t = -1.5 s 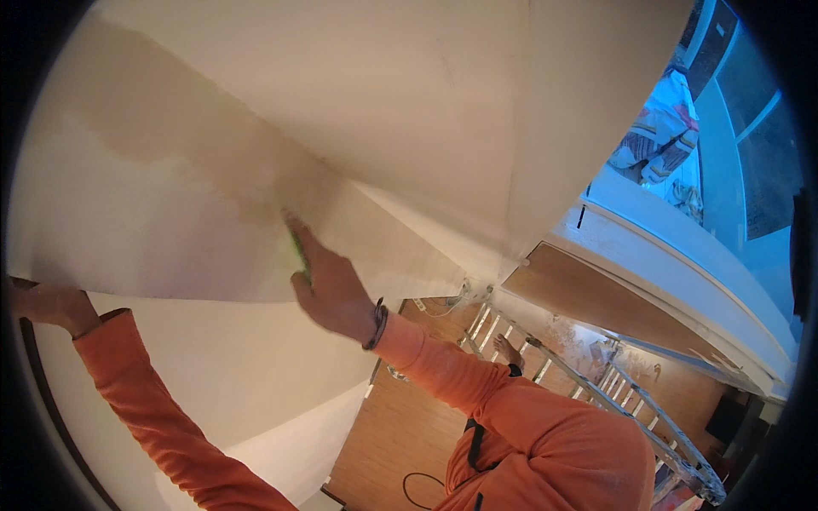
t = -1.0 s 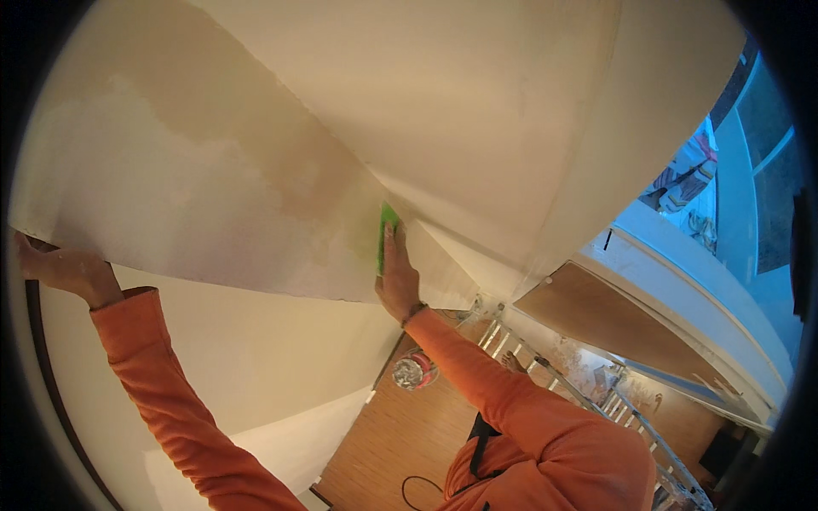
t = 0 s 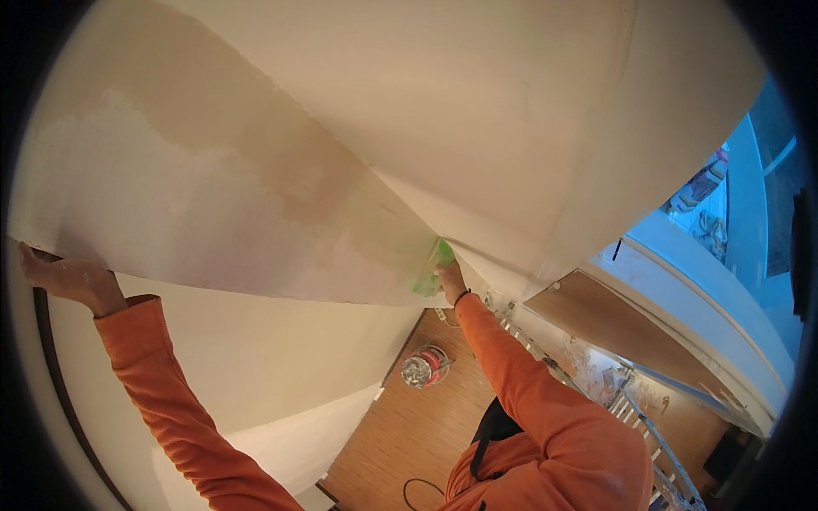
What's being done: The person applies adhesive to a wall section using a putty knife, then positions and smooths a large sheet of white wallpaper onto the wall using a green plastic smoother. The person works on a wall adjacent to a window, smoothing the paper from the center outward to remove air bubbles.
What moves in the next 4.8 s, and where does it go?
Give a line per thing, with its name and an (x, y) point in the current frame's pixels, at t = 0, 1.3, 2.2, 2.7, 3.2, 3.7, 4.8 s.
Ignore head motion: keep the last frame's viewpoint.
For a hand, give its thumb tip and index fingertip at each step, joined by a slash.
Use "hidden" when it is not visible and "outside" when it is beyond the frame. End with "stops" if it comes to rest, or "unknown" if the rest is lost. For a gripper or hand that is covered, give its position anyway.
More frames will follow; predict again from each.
green plastic wallpaper smoother: (435, 266) (376, 207) (378, 228) (216, 225) (313, 251) (386, 233) (288, 173)
left hand: (24, 250)/(26, 215) (37, 238)/(45, 230) (38, 235)/(47, 255) (36, 233)/(47, 261) (36, 233)/(44, 267) (40, 227)/(45, 223) (36, 228)/(50, 230)
right hand: (433, 266)/(436, 245) (370, 255)/(372, 199) (371, 226)/(380, 202) (245, 280)/(239, 190) (322, 286)/(298, 243) (381, 233)/(387, 203) (287, 220)/(278, 158)

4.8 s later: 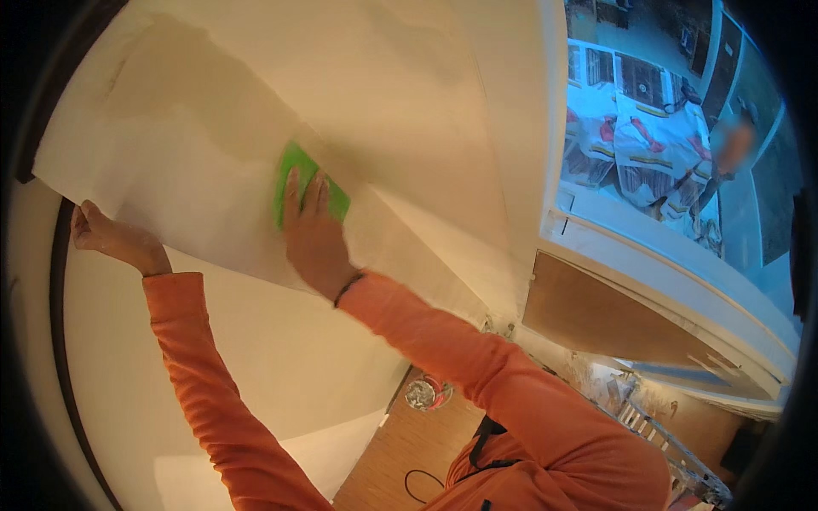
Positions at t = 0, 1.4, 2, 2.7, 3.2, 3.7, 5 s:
green plastic wallpaper smoother: (307, 188) (183, 89) (178, 112) (161, 102) (158, 18) (129, 46) (125, 60)
left hand: (89, 206)/(102, 212) (103, 198)/(89, 205) (102, 198)/(90, 200) (95, 210)/(89, 197) (94, 216)/(94, 204) stops
right hand: (304, 225)/(300, 176) (182, 88)/(181, 79) (185, 153)/(165, 103) (178, 152)/(163, 100) (167, 55)/(177, 14) (141, 72)/(118, 38) (161, 55)/(106, 70)

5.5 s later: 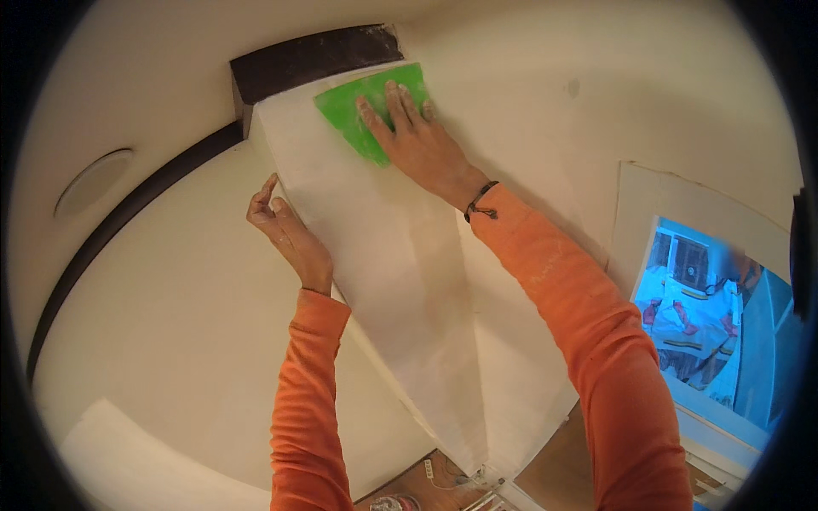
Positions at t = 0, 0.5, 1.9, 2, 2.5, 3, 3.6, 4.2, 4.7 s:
green plastic wallpaper smoother: (372, 110) (406, 163) (436, 179) (460, 129) (413, 96) (373, 99) (376, 103) (429, 251) (414, 135)
right hand: (388, 135)/(366, 103) (437, 187)/(401, 150) (453, 202)/(428, 163) (457, 150)/(449, 117) (379, 124)/(397, 98) (401, 124)/(366, 90) (411, 124)/(366, 94) (448, 260)/(417, 237) (395, 176)/(422, 139)

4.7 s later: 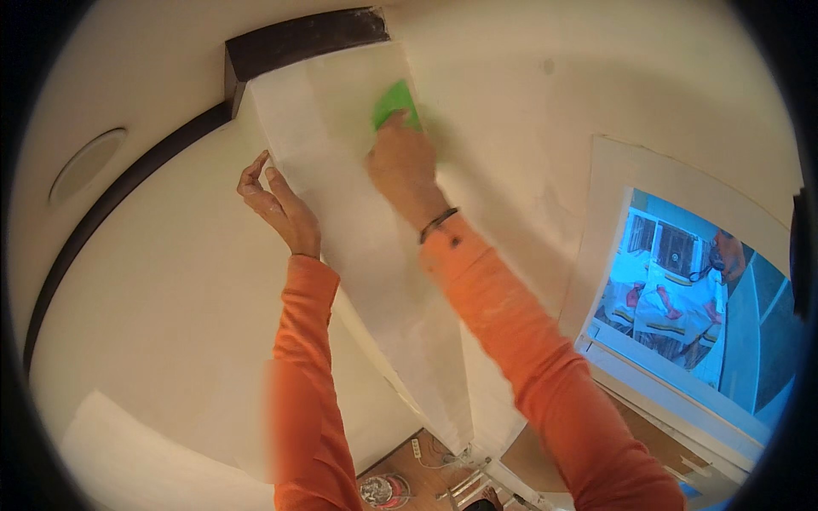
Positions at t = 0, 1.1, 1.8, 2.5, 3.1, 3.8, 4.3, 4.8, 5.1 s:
green plastic wallpaper smoother: (397, 112) (358, 81) (412, 233) (395, 107) (369, 122) (360, 87) (378, 141) (387, 174) (389, 183)
right hand: (379, 151)/(405, 116) (395, 100)/(348, 77) (435, 246)/(394, 231) (371, 133)/(396, 96) (394, 146)/(350, 119) (382, 104)/(344, 82) (407, 164)/(360, 133) (400, 194)/(368, 167) (403, 203)/(372, 179)

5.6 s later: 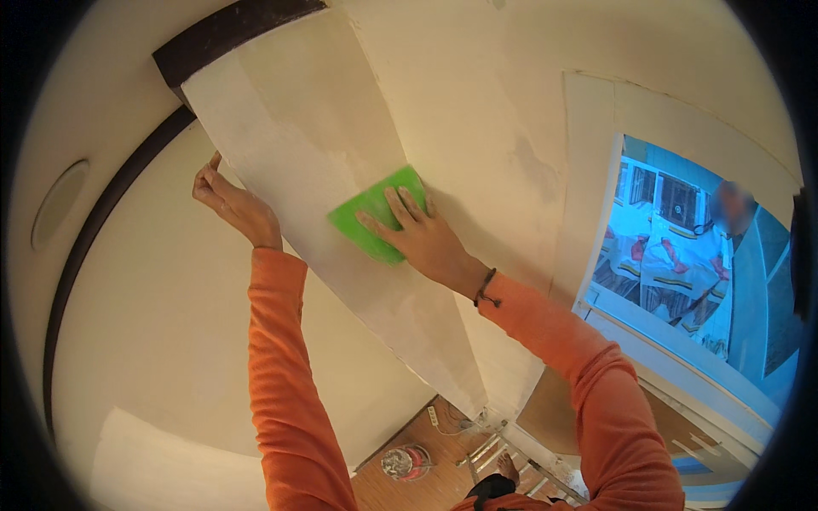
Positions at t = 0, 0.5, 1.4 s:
green plastic wallpaper smoother: (380, 213) (337, 132) (313, 77)
right hand: (403, 231)/(362, 212) (361, 154)/(317, 131) (355, 90)/(291, 75)

